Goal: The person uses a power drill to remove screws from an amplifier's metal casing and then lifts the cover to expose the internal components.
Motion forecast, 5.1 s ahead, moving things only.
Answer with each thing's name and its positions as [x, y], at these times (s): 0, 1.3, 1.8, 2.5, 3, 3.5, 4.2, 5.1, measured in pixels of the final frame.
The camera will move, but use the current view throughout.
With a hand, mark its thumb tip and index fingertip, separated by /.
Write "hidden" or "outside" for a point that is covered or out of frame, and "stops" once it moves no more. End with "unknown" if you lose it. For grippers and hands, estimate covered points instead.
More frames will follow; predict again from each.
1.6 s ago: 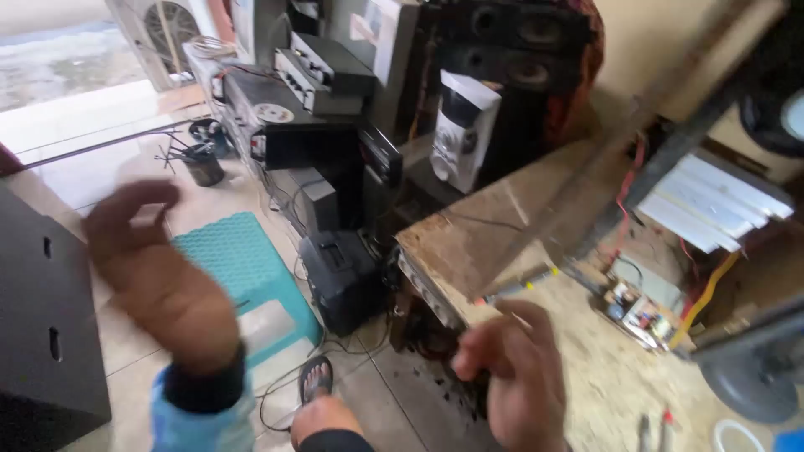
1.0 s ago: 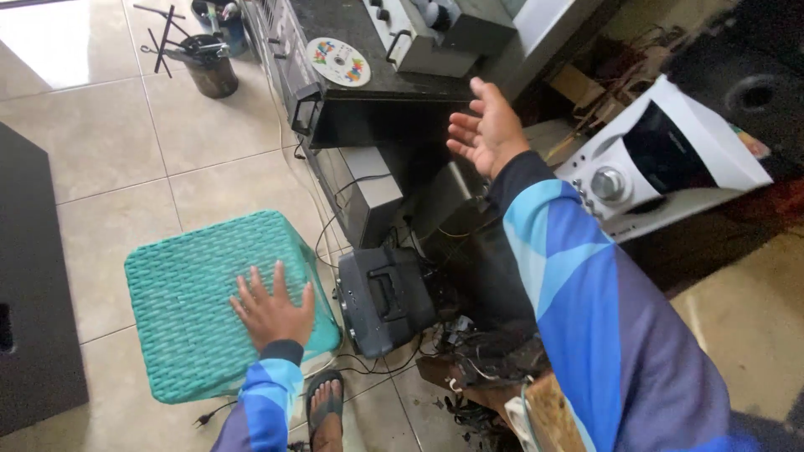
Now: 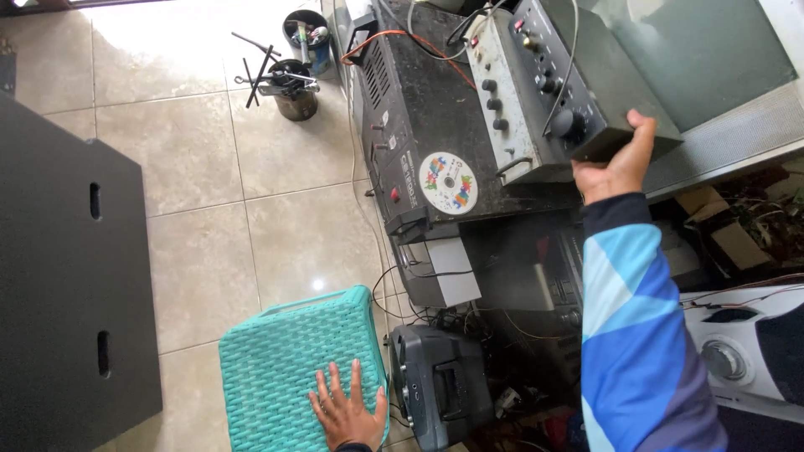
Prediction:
grey-green metal amplifier: [590, 78] outside outside outside outside outside outside outside
left hand: [381, 392]/[353, 361] outside outside outside outside outside outside outside

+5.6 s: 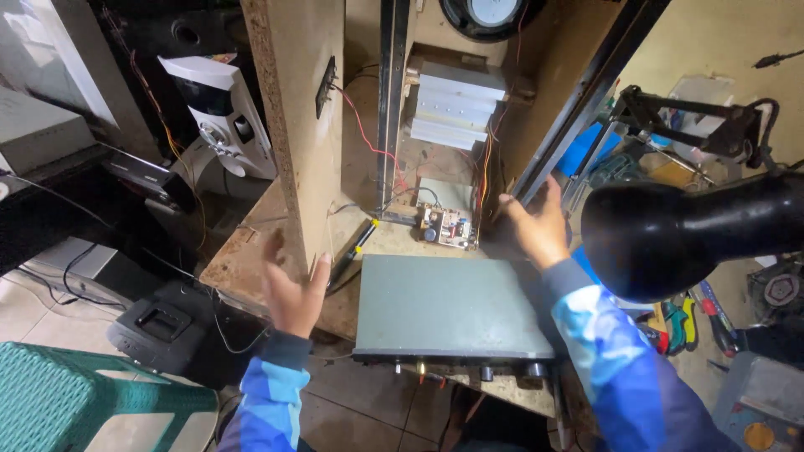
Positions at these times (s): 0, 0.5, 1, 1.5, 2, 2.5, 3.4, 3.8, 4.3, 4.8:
teal cordless drill: [616, 169] [616, 169] [616, 169] [616, 169] [632, 178] [643, 184] outside outside outside [624, 426]
open blue cardboard parts box: [622, 305] [622, 305] [622, 305] [622, 305] [622, 305] [622, 305] [622, 305] [609, 264] [619, 304] [566, 343]
chipboard panel: [301, 126] [328, 83] [322, 73] [301, 96] [286, 188] stops
open wooden speaker cabinet: [477, 100] [500, 72] [479, 64] [452, 90] [432, 87] stops
left hand: [329, 253]/[279, 233] [331, 223]/[318, 220] [333, 188]/[323, 198] [326, 185]/[316, 181] [291, 302]/[279, 292] [416, 364]/[409, 339] [678, 344]/[594, 271] [593, 272]/[591, 266] [592, 322]/[594, 327] [534, 355]/[545, 355]
right hand: [504, 196]/[547, 174] [515, 175]/[528, 171] [510, 140]/[517, 140] [491, 120]/[526, 127] [539, 415]/[532, 387] [675, 207]/[685, 194] unknown

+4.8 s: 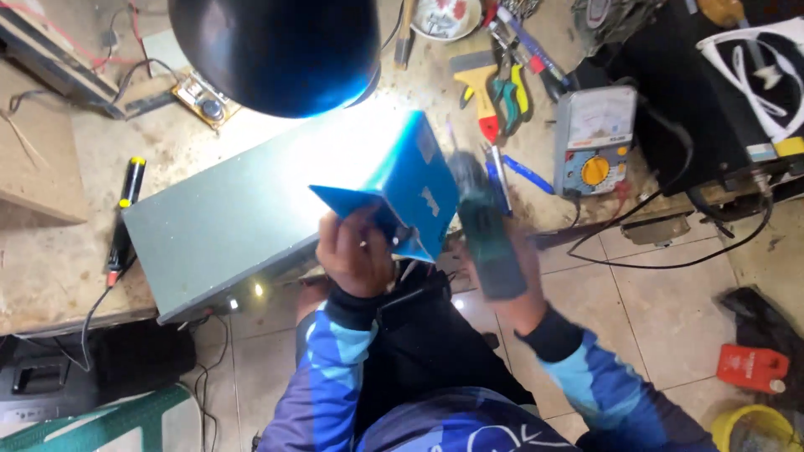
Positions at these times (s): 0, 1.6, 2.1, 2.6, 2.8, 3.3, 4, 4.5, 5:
teal cordless drill: [487, 232] [457, 157] stops
open blue cardboard parts box: [396, 188] [286, 217] [238, 289] [240, 324] [226, 338] [303, 407] [581, 332] [551, 295] [516, 247]
black test probe: [421, 253] [421, 253] [360, 293] [369, 289] [367, 304] [470, 255] [470, 255] hidden hidden
left hand: [364, 220]/[376, 213] [252, 252]/[277, 225] [211, 322]/[230, 300] [215, 354]/[232, 326] [209, 368]/[228, 337] [295, 386]/[313, 364] [514, 376]/[522, 334] unknown

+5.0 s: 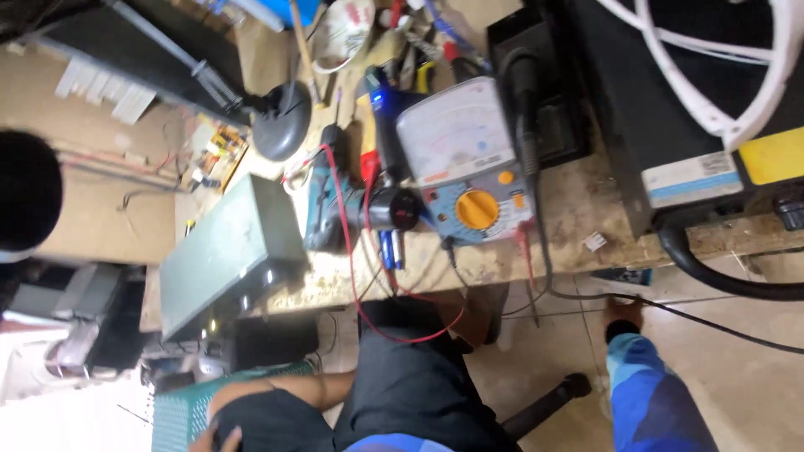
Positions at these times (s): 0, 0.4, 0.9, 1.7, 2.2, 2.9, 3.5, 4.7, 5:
grey-green metal amplifier: [230, 255] [230, 255] [213, 246] [157, 266] stops
teal cordless drill: [342, 203] [342, 203] [314, 175] [319, 150] outside [527, 285] [540, 313] [438, 241] [454, 255]
white magnifying glass: [303, 182] [303, 182] [303, 182] [303, 182] [323, 156] [326, 121] [360, 98] stops
black digital multimeter: [387, 123] [387, 123] [387, 123] [387, 123] [387, 123] [359, 104] [404, 65] stops
red test probe: [299, 169] [299, 169] [299, 169] [299, 169] [311, 155] [308, 132] [301, 109] [385, 134] [361, 139]
left hand: [251, 424]/[223, 410] [191, 318]/[172, 324] [285, 230]/[262, 199] [255, 268]/[241, 230] [353, 200]/[336, 166] [362, 146]/[340, 105] [385, 142]/[354, 96] [375, 91]/[385, 76] [362, 73]/[371, 70]
right hand: [609, 295]/[638, 294] [414, 351]/[412, 345] [320, 192]/[333, 143] [328, 189]/[319, 126] [270, 102]/[260, 64] [437, 307]/[512, 217] [445, 330]/[505, 240] [392, 250]/[396, 273] [407, 263]/[409, 286]

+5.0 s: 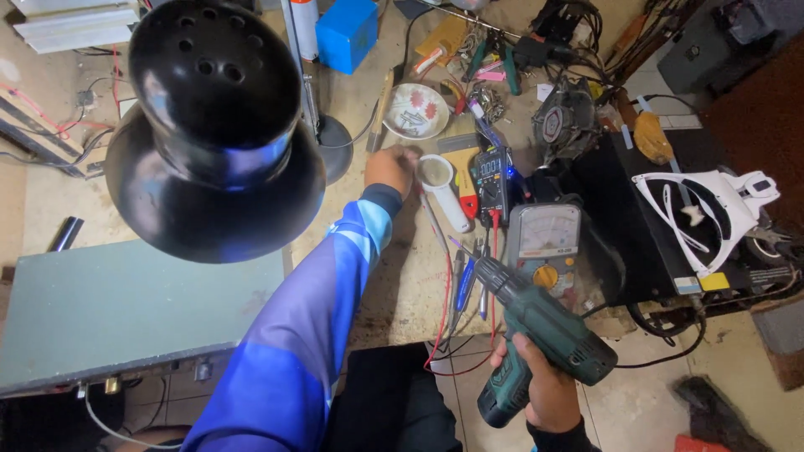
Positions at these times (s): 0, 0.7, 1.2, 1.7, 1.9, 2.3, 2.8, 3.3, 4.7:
grey-green metal amplifier: [136, 319] [151, 306] [143, 322] stops
teal cordless drill: [540, 329] [456, 342] [420, 381] [421, 377] [420, 375] [420, 371] [420, 375] [440, 336] [416, 312]
left hand: [409, 159]/[415, 159] [289, 328]/[279, 297] [286, 377]/[257, 362] [282, 369]/[259, 360] [281, 368]/[260, 360] [275, 369]/[263, 359] [264, 363]/[273, 366] [270, 359]/[274, 375] [287, 360]/[283, 367]
right hand: [514, 333]/[507, 350] [443, 353]/[420, 358] [410, 401]/[388, 399] [408, 395]/[387, 401] [406, 394]/[385, 400] [406, 386]/[390, 403] [409, 387]/[392, 404] [427, 345]/[405, 361] [403, 305]/[386, 334]

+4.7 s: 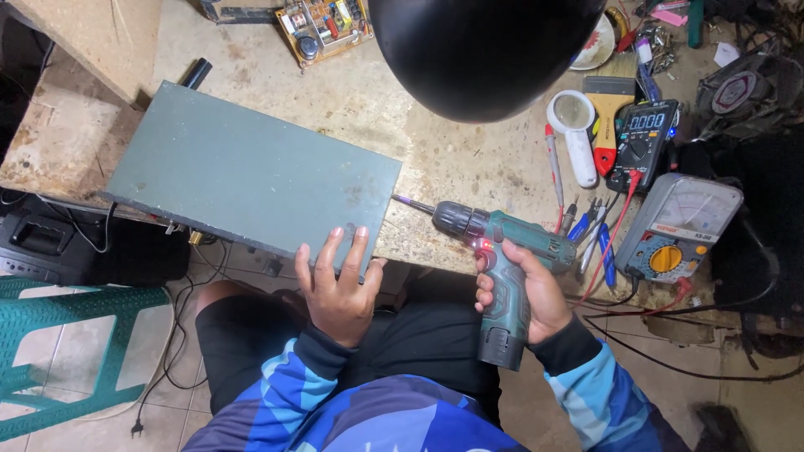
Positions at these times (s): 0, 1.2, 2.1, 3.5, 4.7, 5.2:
teal cordless drill: [511, 254] [514, 253] [493, 244] [520, 225] stops
left hand: [381, 258]/[379, 263] [377, 265]/[380, 262] [381, 261]/[384, 243] [386, 260]/[384, 254] [382, 252]/[384, 257] [353, 294]/[338, 281]
right hand: [504, 242]/[475, 265] [507, 241]/[479, 264] [538, 269]/[514, 221] [410, 213]/[412, 223] [423, 283]/[415, 273] [386, 277]/[377, 250]

